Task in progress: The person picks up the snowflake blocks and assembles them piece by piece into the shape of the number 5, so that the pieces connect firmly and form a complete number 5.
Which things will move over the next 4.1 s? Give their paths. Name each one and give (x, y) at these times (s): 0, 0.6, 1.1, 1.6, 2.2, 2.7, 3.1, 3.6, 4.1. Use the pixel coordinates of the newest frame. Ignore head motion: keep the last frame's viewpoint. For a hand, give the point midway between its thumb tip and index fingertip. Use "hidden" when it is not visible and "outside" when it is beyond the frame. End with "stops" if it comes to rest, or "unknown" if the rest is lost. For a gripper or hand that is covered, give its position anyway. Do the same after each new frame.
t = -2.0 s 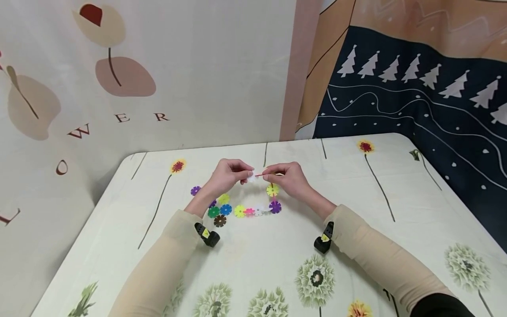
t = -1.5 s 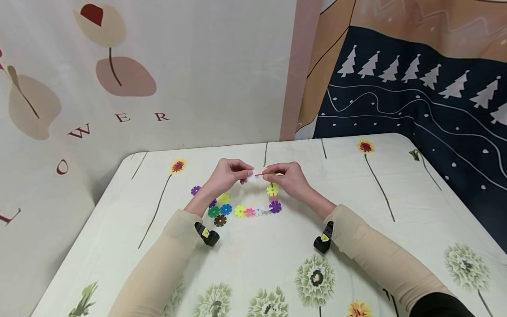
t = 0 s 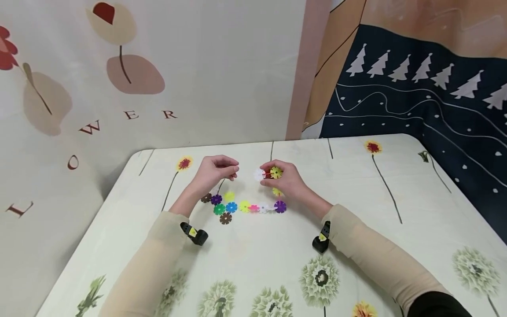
yellow snowflake block: (230, 196) (230, 196) (230, 196) (229, 196) (230, 189) (242, 175) (248, 175) (251, 177) (252, 179)
left hand: (231, 167) (222, 190) (221, 195) (222, 196) (224, 188) (235, 173) (239, 173) (241, 176) (244, 179)

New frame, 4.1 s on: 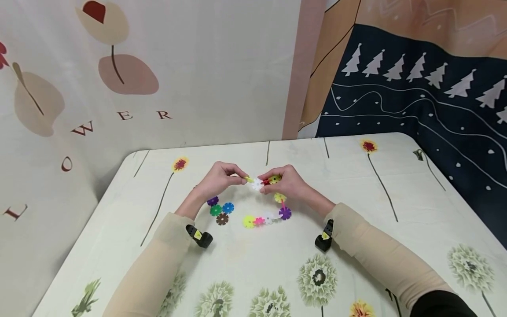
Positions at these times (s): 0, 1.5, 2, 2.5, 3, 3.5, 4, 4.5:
left hand: (240, 180) (243, 184) (244, 181) (244, 179) (241, 179) (222, 193) (221, 209) (222, 209)

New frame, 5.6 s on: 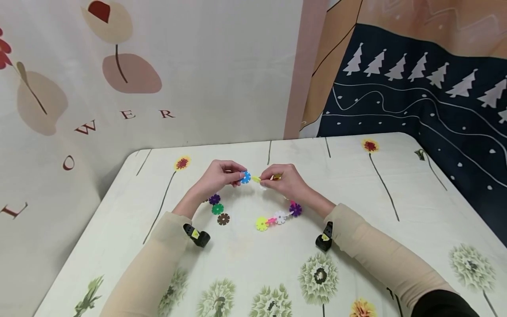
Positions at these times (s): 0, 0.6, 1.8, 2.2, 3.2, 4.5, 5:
multicolored snowflake block chain: (287, 204) (287, 205) (287, 205) (285, 205) (279, 206) stops
blue snowflake block: (246, 177) (248, 178) (250, 180) (251, 178) (254, 179) (253, 186) (252, 186)
left hand: (238, 174) (241, 174) (244, 175) (243, 174) (244, 176) (206, 188) (205, 189)

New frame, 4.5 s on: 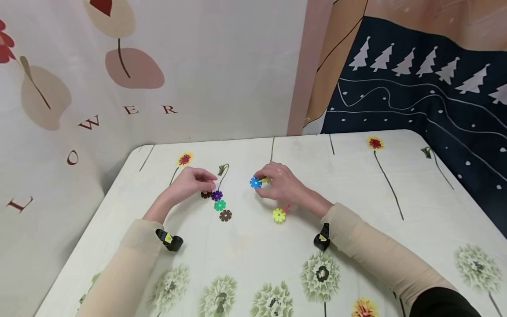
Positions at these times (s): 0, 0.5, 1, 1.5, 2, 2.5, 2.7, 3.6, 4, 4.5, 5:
multicolored snowflake block chain: (279, 201) (280, 201) (280, 201) (280, 202) (281, 202) (281, 203) (282, 203) (284, 204) (284, 203) (285, 202) (290, 190)
blue snowflake block: (256, 182) (255, 183) (254, 183) (253, 184) (252, 185) (251, 187) (250, 188) (251, 190) stops
white snowflake block: (213, 184) (213, 184) (213, 183) (220, 182) (237, 181) (241, 183) (242, 183) (244, 185) stops
left hand: (209, 184) (207, 185) (207, 184) (210, 182) (228, 180) (232, 181) (233, 181) (234, 186) stops

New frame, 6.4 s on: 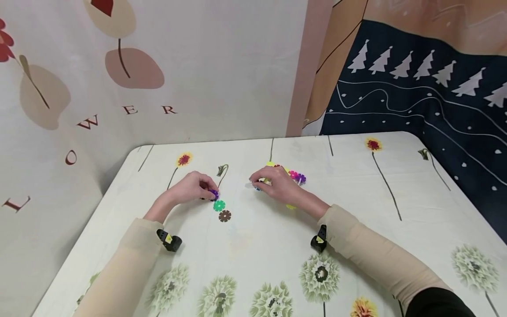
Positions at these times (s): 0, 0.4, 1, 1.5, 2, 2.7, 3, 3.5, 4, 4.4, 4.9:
multicolored snowflake block chain: (286, 173) (286, 172) (285, 172) (286, 173) (286, 174) (286, 174) (286, 174) (286, 174) (287, 173) (276, 165) (275, 166)
purple snowflake block: (214, 195) (223, 191) (237, 187) (240, 189) (241, 190) (240, 190) (241, 189) (244, 188) (246, 192) (249, 194) (250, 194)
left hand: (209, 195) (216, 189) (230, 185) (233, 186) (234, 188) (232, 186) (232, 185) (234, 185) (231, 182) (220, 199) (220, 217)
right hand: (244, 184) (244, 184) (243, 185) (243, 189) (243, 190) (241, 190) (238, 192) (238, 192) (239, 194) (241, 196) (243, 197)

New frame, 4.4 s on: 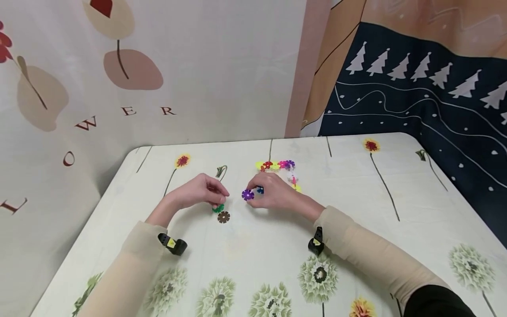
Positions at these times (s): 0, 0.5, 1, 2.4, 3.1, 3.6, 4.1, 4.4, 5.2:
purple snowflake block: (248, 195) (249, 195) (249, 195) (249, 195) (250, 197) (252, 198) (253, 195) (253, 194) (256, 202)
brown snowflake block: (223, 217) (224, 216) (224, 214) (240, 193) (242, 195) (245, 196) (245, 194) (245, 193) (248, 198)
left hand: (219, 200) (219, 218) (217, 219) (231, 193) (233, 196) (235, 197) (235, 195) (234, 194) (217, 188)

